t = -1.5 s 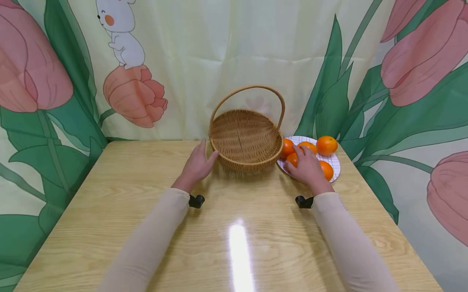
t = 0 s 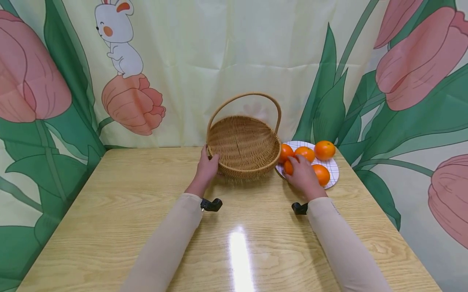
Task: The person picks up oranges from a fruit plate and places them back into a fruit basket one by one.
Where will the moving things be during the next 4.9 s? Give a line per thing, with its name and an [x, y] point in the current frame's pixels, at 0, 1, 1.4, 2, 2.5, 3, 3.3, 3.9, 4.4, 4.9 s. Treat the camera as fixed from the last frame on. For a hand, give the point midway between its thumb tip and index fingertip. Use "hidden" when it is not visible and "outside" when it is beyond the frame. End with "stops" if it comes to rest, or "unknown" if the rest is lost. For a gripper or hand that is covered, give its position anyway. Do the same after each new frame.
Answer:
orange: [291, 166] [291, 164] [291, 157] [279, 144] [267, 143] [256, 149] [252, 153] [236, 152] stops
right hand: [289, 165] [290, 163] [292, 156] [281, 145] [269, 144] [257, 150] [253, 154] [261, 153] [274, 154] [286, 157]

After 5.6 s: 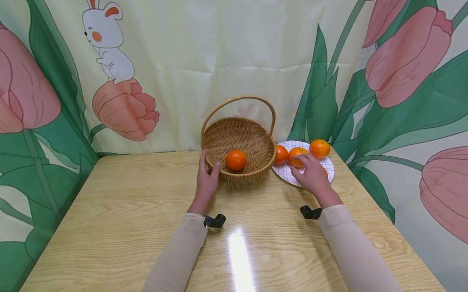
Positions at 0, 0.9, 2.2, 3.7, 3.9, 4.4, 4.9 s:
orange: [321, 173] [313, 172] [311, 173] [297, 162] [295, 162] [290, 158] [285, 156]
right hand: [295, 163] [307, 169] [309, 174] [294, 161] [292, 160] [287, 156] [281, 154]

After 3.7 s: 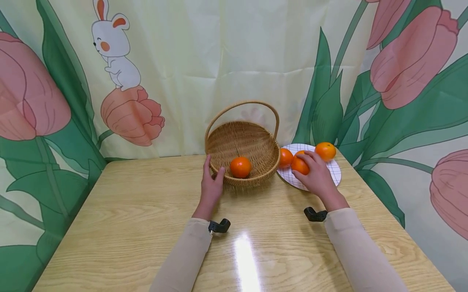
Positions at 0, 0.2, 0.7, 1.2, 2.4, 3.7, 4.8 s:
orange: [301, 165] [299, 164] [294, 161] [289, 159] [271, 156] [258, 163] [248, 154]
right hand: [298, 164] [296, 163] [291, 159] [285, 157] [266, 154] [254, 163] [259, 163]

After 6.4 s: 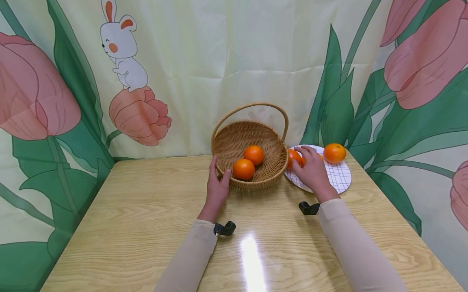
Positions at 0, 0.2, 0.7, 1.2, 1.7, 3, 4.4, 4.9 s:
orange: [309, 161] [309, 161] [309, 161] [309, 159] [309, 160] [315, 162] [311, 156] [305, 152]
right hand: [297, 155] [300, 155] [305, 156] [306, 157] [308, 159] [316, 162] [312, 154] [307, 150]

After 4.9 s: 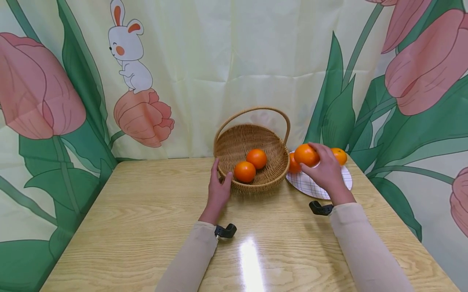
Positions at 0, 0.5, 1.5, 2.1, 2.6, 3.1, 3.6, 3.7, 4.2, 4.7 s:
orange: [306, 155] [301, 151] [284, 155] [277, 160] [273, 164] [257, 173] stops
right hand: [308, 153] [304, 150] [284, 154] [277, 159] [271, 164] [272, 164] [283, 161] [285, 161] [292, 162] [295, 163]

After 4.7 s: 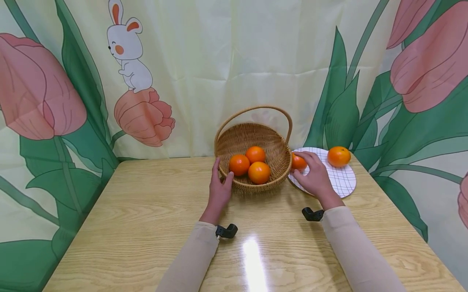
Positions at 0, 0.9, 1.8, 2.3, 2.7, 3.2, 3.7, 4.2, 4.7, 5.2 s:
orange: [298, 161] [296, 161] [295, 160] [295, 161] [296, 161] [299, 163] [302, 161] [304, 158] [303, 152] [299, 148]
right hand: [298, 162] [296, 160] [293, 159] [295, 160] [296, 161] [301, 162] [304, 160] [305, 156] [304, 151] [300, 148]

